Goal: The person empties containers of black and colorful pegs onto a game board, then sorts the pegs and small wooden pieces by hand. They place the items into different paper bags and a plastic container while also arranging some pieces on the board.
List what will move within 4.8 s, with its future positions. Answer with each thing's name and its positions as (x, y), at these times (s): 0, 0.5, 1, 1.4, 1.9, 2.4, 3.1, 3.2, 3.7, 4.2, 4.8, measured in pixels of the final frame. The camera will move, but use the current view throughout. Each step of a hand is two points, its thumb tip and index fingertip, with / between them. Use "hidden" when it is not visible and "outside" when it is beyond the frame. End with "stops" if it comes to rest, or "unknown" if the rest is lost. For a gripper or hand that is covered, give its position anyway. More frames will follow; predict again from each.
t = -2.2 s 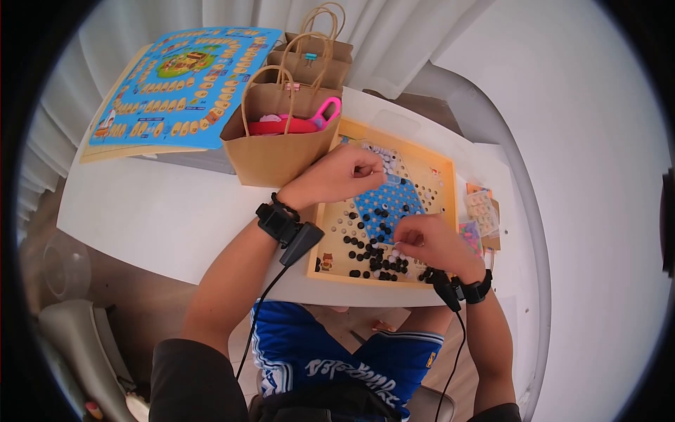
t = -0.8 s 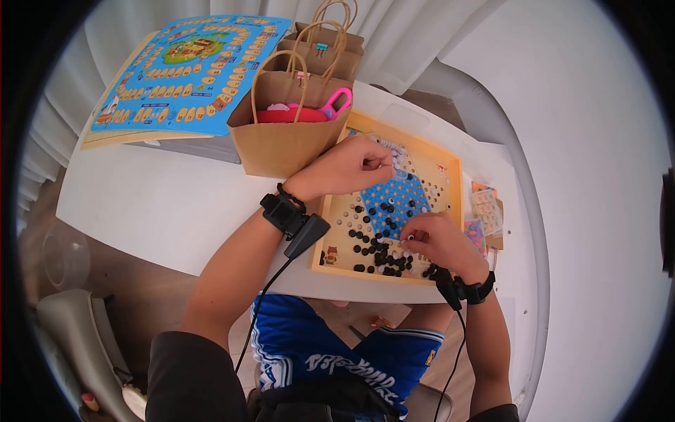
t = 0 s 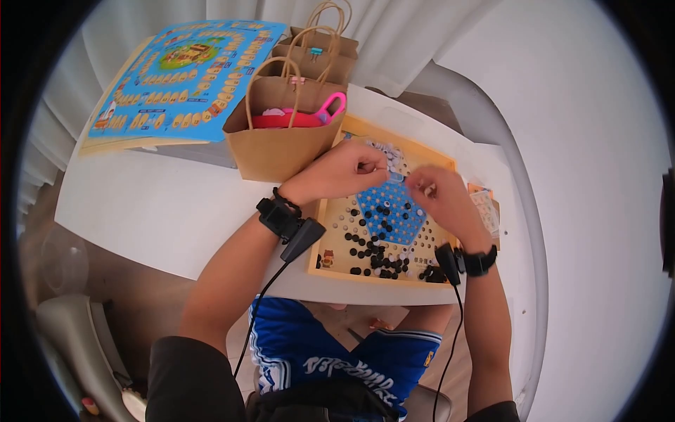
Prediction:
small white peg: hidden hidden hidden (408, 237) (408, 236) (412, 177) hidden hidden hidden hidden hidden
small white peg: hidden hidden hidden hidden hidden hidden (393, 252) (400, 245) (414, 219) hidden hidden
right hand: (412, 195)/(410, 184) (406, 254)/(406, 245) (406, 246)/(406, 240) (415, 232)/(411, 227) (409, 238)/(407, 230) (416, 188)/(416, 178) (402, 252)/(400, 247) (404, 248)/(402, 244) (411, 225)/(409, 220) (398, 209)/(392, 197) (388, 243)/(381, 236)

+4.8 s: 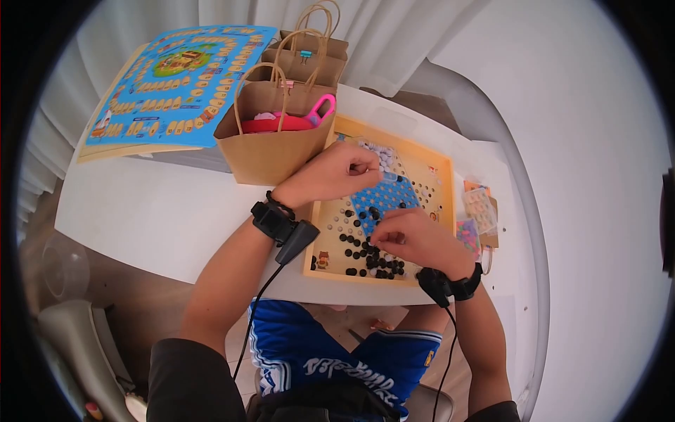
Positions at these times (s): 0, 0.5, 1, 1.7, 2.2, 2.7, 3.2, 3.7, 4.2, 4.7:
right hand: (382, 243)/(376, 236) (372, 235)/(372, 228) (373, 233)/(370, 229) (429, 181)/(427, 171) (423, 202)/(423, 197) (418, 212)/(416, 206) (436, 187)/(432, 180) (442, 204)/(441, 205) (441, 177)/(442, 178) (441, 177)/(440, 179)

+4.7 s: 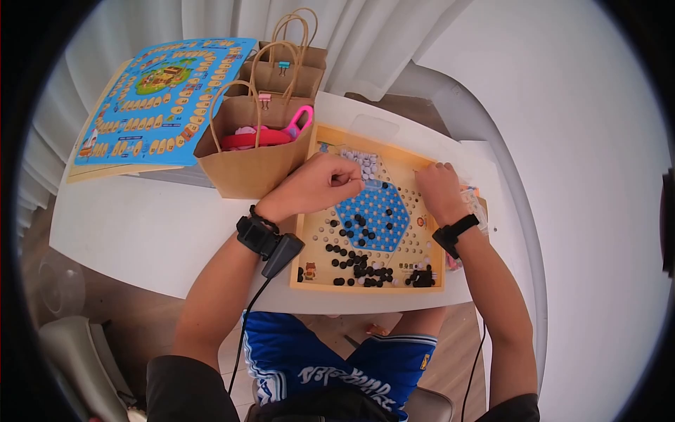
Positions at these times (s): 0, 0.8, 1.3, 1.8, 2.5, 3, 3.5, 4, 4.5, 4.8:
left hand: (361, 187)/(344, 192) (361, 187)/(345, 192) (361, 190)/(344, 194) (354, 194)/(352, 200) (399, 230)/(395, 228) (429, 276)/(435, 266) (423, 274)/(427, 269) (411, 255)/(417, 252) (412, 225)/(417, 215) (438, 262)/(438, 249)
right hand: (427, 181)/(426, 183) (400, 162)/(398, 156) (469, 190)/(468, 203) (472, 194)/(471, 208) (480, 203)/(475, 218) (475, 209)/(472, 224) (471, 210)/(465, 225) stops

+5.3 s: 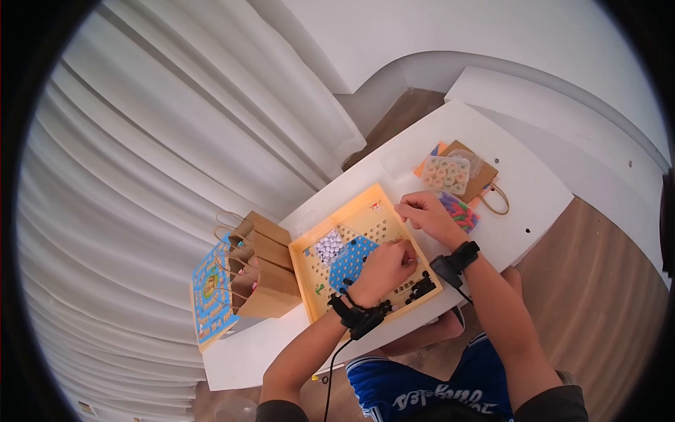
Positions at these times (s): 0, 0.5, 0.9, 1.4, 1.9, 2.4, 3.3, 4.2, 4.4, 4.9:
left hand: (413, 261)/(408, 257) (417, 259)/(412, 254) (418, 260)/(411, 255) (417, 259)/(409, 254) (329, 242)/(325, 240) (310, 257)/(318, 263) (308, 269)/(312, 274) stops
right hand: (398, 208)/(408, 222) (398, 210)/(409, 224) (398, 210)/(409, 224) (396, 209)/(408, 223) (395, 209)/(406, 222) (393, 211)/(404, 224) (413, 279)/(409, 279) (415, 284)/(412, 278) (414, 285)/(411, 278) (409, 273)/(403, 269)

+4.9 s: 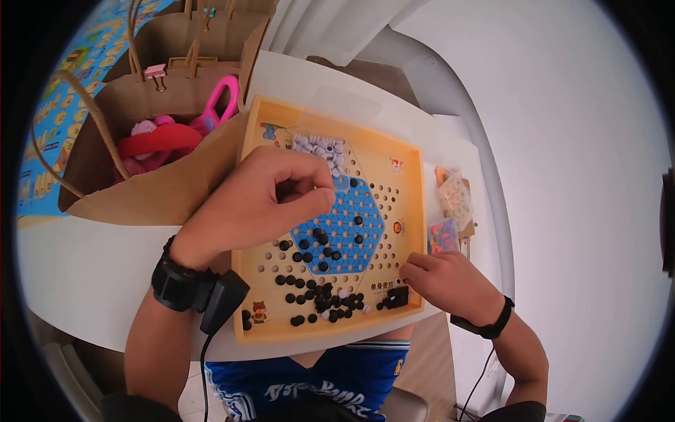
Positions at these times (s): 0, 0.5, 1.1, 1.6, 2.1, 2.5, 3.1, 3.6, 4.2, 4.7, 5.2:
small white peg: hidden hidden hidden (397, 278) (391, 275) (375, 265) (372, 208) hidden hidden hidden hidden
right hand: (416, 284)/(414, 277) (424, 293)/(422, 294) (418, 285)/(421, 286) (403, 282)/(405, 276) (393, 279)/(396, 272) (381, 272)/(380, 262) (378, 218)/(373, 206) (372, 305)/(373, 294) (369, 258)/(366, 252) (348, 296)/(347, 286) (338, 323)/(330, 318)

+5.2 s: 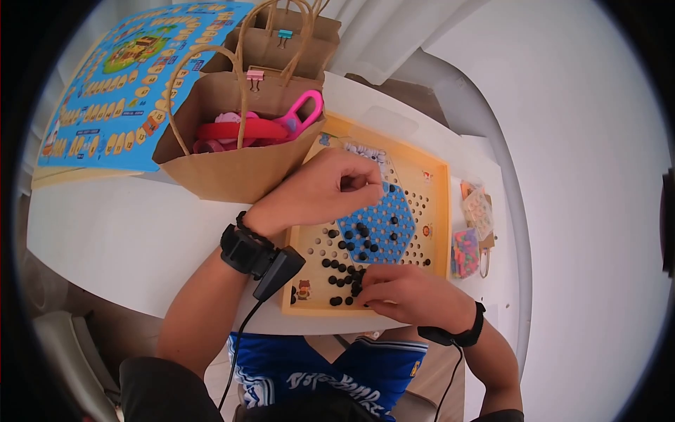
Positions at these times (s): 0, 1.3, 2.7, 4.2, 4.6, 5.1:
clear plastic box of white pegs: (366, 165) (366, 165) (366, 165) (371, 168) (405, 180) (486, 254)
right hand: (373, 302)/(366, 298) (404, 178)/(398, 169) (425, 289)/(421, 282) (371, 193)/(381, 177) (406, 214)/(419, 185) (475, 270)/(495, 254)

